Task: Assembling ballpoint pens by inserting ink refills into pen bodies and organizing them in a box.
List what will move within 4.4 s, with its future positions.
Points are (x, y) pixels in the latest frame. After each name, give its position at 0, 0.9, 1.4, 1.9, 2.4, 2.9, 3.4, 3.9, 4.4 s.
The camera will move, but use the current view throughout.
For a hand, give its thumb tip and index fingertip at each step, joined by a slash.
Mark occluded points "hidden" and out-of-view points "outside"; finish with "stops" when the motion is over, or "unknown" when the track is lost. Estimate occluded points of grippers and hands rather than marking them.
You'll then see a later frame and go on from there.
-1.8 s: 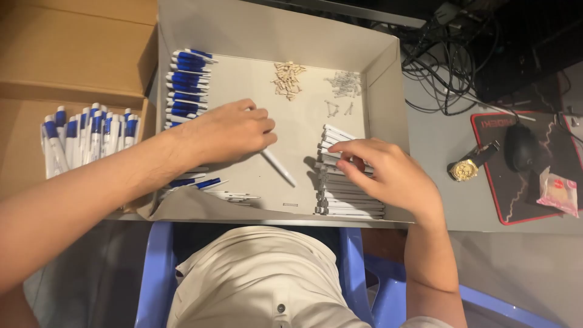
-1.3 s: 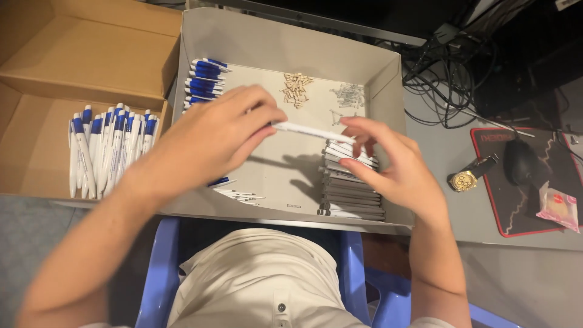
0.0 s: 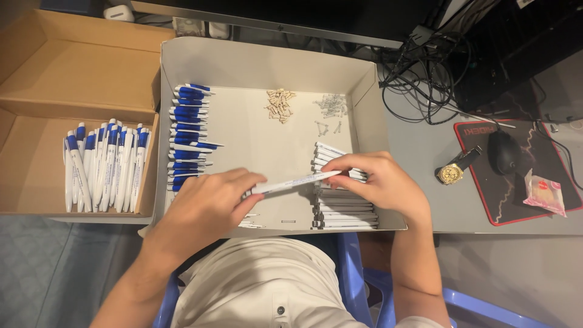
white pen with blue top: (287, 185) (296, 178) (299, 175) (296, 180) stops
left hand: (258, 196)/(261, 187) (263, 187)/(276, 179) (262, 188)/(276, 177) (265, 186)/(278, 176) (266, 188)/(280, 179) (265, 187)/(279, 180) (266, 187)/(280, 179) (266, 187)/(279, 178) (269, 189)/(263, 191)
right hand: (332, 180)/(320, 173) (335, 178)/(328, 170) (334, 175)/(330, 176) (333, 174)/(337, 190) (334, 172)/(343, 193) (334, 175)/(345, 197) (330, 181)/(336, 193) (331, 181)/(323, 178) (332, 181)/(351, 194)

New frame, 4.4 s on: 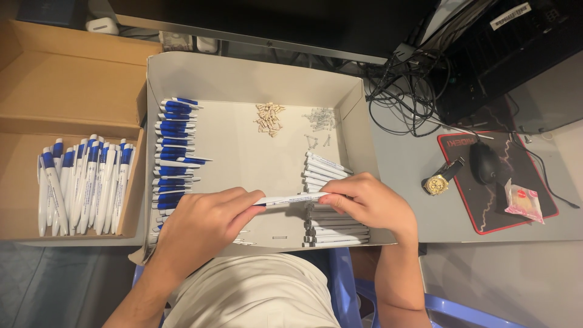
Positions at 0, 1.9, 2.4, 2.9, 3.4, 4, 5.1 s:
white pen with blue top: (285, 200) hidden (58, 168) (71, 170) (59, 174) stops
right hand: (322, 197)/(341, 209) (319, 203)/(306, 203) (330, 195)/(323, 198) (330, 193)/(327, 198) (331, 191)/(325, 193) stops

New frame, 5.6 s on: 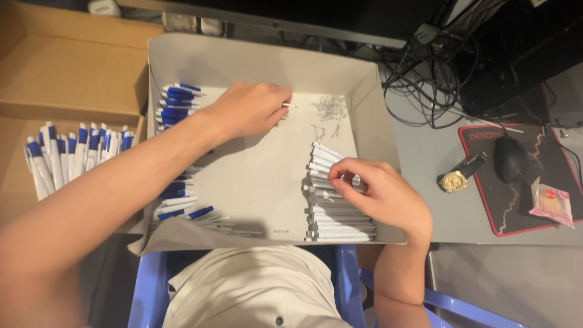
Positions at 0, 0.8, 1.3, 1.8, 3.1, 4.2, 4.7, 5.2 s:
thin white ink refill: (284, 105) (275, 114) (277, 112) (284, 84) (270, 83) (247, 123) (256, 138) (247, 128)
white pen barrel: hidden (336, 150) (336, 150) (336, 150) (336, 150) (333, 138) (296, 147) (276, 137)
left hand: (285, 108)/(280, 109) (266, 124)/(268, 116) (276, 123)/(273, 117) (278, 85)/(279, 88) (264, 85)/(267, 83) (235, 126)/(237, 128) (243, 142)/(242, 144) (271, 139)/(271, 100)
right hand: (337, 183)/(329, 178) (317, 122)/(316, 119) (316, 121)/(318, 121) (305, 80)/(305, 80) (318, 136)/(327, 141) (317, 132)/(327, 130) (293, 147)/(292, 141) (274, 143)/(267, 136)

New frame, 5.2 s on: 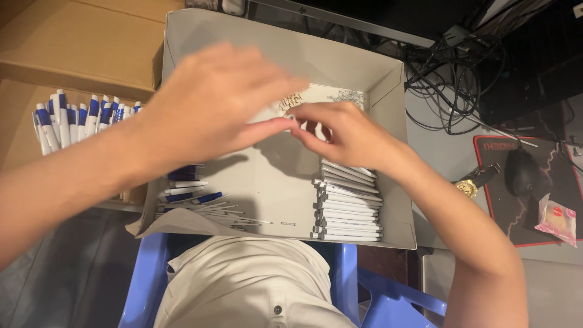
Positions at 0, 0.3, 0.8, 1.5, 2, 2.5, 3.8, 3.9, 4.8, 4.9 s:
thin white ink refill: (271, 114) (327, 57) hidden hidden hidden hidden hidden hidden hidden hidden
white pen barrel: (297, 126) (301, 114) (295, 126) (301, 129) (304, 117) (305, 122) (305, 123) (304, 124) (300, 128) (300, 132)
left hand: (295, 128)/(300, 87) (246, 24)/(249, 38) (266, 96)/(266, 97) (258, 69)/(262, 75) (267, 77)/(264, 88) (273, 86)/(290, 108) (270, 92)/(293, 108) (276, 99)/(292, 113) (294, 112)/(296, 99) (288, 100)/(291, 94)
right hand: (294, 132)/(287, 124) (306, 109)/(302, 110) (298, 123)/(292, 122) (300, 126)/(298, 122) (299, 122)/(302, 123) (297, 124)/(299, 123) (298, 126)/(297, 127) (300, 126)/(297, 127) (296, 128)/(293, 123) (294, 131)/(290, 126)

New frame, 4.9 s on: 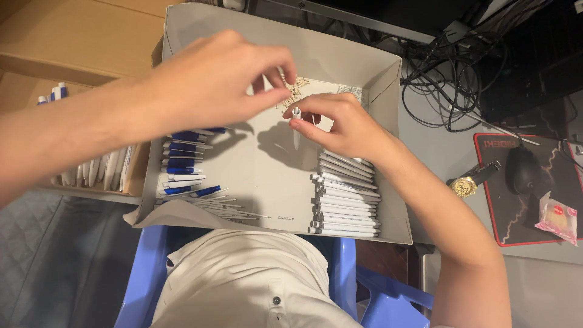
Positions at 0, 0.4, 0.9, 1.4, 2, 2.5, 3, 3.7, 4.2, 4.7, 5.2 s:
white pen barrel: (297, 126) (297, 128) (292, 138) (290, 139) (291, 140) (291, 140) (291, 139) (290, 136) (291, 126) (290, 125) (294, 151)
small beige plastic click piece: hidden hidden hidden (290, 112) (290, 123) (290, 124) (289, 126) (289, 122) hidden hidden hidden
blue pen top with white clicker: (216, 130) (216, 130) (216, 130) (216, 130) hidden hidden (219, 129) (236, 121) (256, 106) (263, 118) (263, 156)
left hand: (285, 93)/(288, 88) (245, 103)/(241, 96) (233, 110)/(234, 110) (287, 108)/(292, 110) (288, 121)/(293, 120) (282, 127)/(289, 122) (217, 138)/(214, 121) (230, 128)/(236, 118) (253, 110)/(261, 108) (267, 125)/(269, 121) (276, 157)/(279, 147)
right hand: (291, 125)/(288, 120) (292, 121)/(291, 121) (288, 134)/(284, 135) (287, 138)/(291, 142) (289, 137)/(289, 139) (292, 137)/(286, 136) (288, 138)/(289, 140) (289, 137)/(294, 141) (287, 132)/(301, 136) (289, 132)/(285, 129) (295, 155)/(284, 150)

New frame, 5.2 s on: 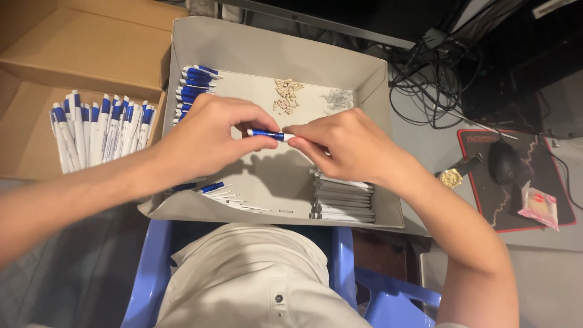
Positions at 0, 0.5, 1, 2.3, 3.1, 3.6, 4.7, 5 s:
white pen barrel: (291, 138) (282, 166) (291, 152) (310, 164) (310, 166) (313, 167) stops
blue pen top with white clicker: (266, 135) (262, 170) (250, 163) (271, 162) (267, 169) hidden hidden hidden
left hand: (276, 142)/(278, 133) (277, 172)/(292, 145) (263, 162)/(266, 156) (276, 174)/(283, 160) (280, 181)/(284, 167) (279, 169)/(278, 173) (283, 174)/(285, 174) (283, 172)/(284, 175)
right hand: (293, 140)/(282, 137) (296, 151)/(292, 157) outside (336, 165)/(329, 165) (335, 166)/(326, 172) (336, 170)/(328, 166) (332, 173)/(324, 174) (335, 174)/(323, 175)

